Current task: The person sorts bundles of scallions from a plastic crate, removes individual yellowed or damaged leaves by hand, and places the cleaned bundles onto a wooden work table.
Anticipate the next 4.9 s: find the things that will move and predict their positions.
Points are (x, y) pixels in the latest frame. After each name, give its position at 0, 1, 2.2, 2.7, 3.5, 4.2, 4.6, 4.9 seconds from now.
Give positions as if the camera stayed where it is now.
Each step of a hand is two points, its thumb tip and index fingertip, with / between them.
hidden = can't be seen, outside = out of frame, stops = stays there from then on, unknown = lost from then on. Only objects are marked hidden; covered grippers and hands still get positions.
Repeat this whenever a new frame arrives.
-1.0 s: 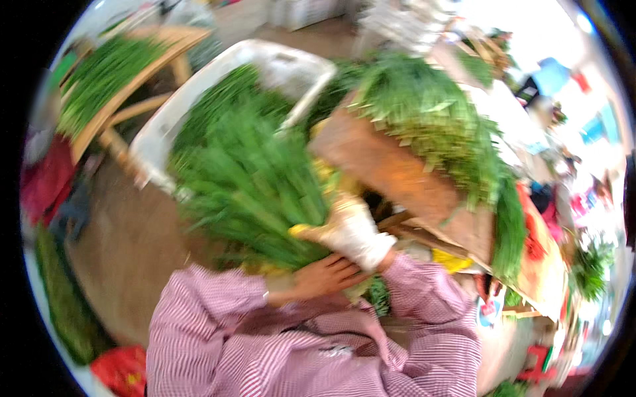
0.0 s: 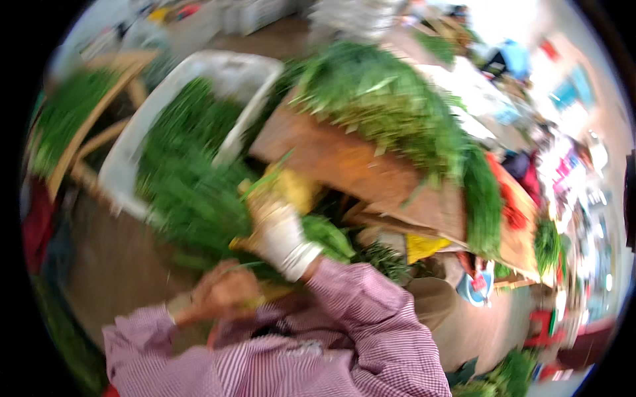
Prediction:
bunch of green scallions: (224, 218) (259, 192) (388, 85) (415, 68) (314, 52) (291, 4) (358, 140) (273, 103)
left hand: (251, 314)/(258, 292) (249, 162)/(254, 146) (415, 54)/(404, 24) (467, 93)/(459, 48) unknown
right hand: (237, 244)/(250, 184) (255, 213)/(269, 155) (391, 70)/(386, 54) (402, 97)/(383, 88) (315, 195)/(327, 166) (405, 222)/(402, 195) (479, 99)/(420, 49) (376, 214)/(324, 199)

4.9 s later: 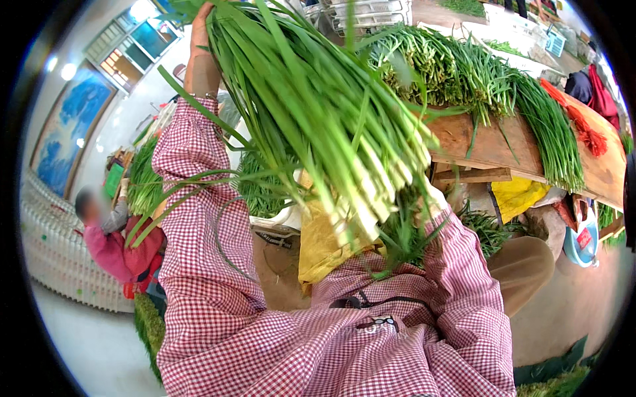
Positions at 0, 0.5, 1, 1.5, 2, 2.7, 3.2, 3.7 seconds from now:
bunch of green scallions: (313, 104) (284, 88) (263, 46) (321, 29) (301, 39) (272, 55) (262, 52) (303, 73)
handful of loose scallion leaves: (405, 230) (415, 196) (446, 251) hidden hidden hidden hidden hidden
left hand: (214, 3)/outside (200, 23)/(214, 18) (184, 9)/(187, 12) outside outside outside outside outside
right hand: (400, 147)/(363, 153) (392, 179)/(379, 185) (451, 243)/(459, 224) (322, 116)/(293, 93) (441, 242)/(440, 234) (351, 151)/(352, 146) (416, 188)/(418, 177) (444, 130)/(406, 124)

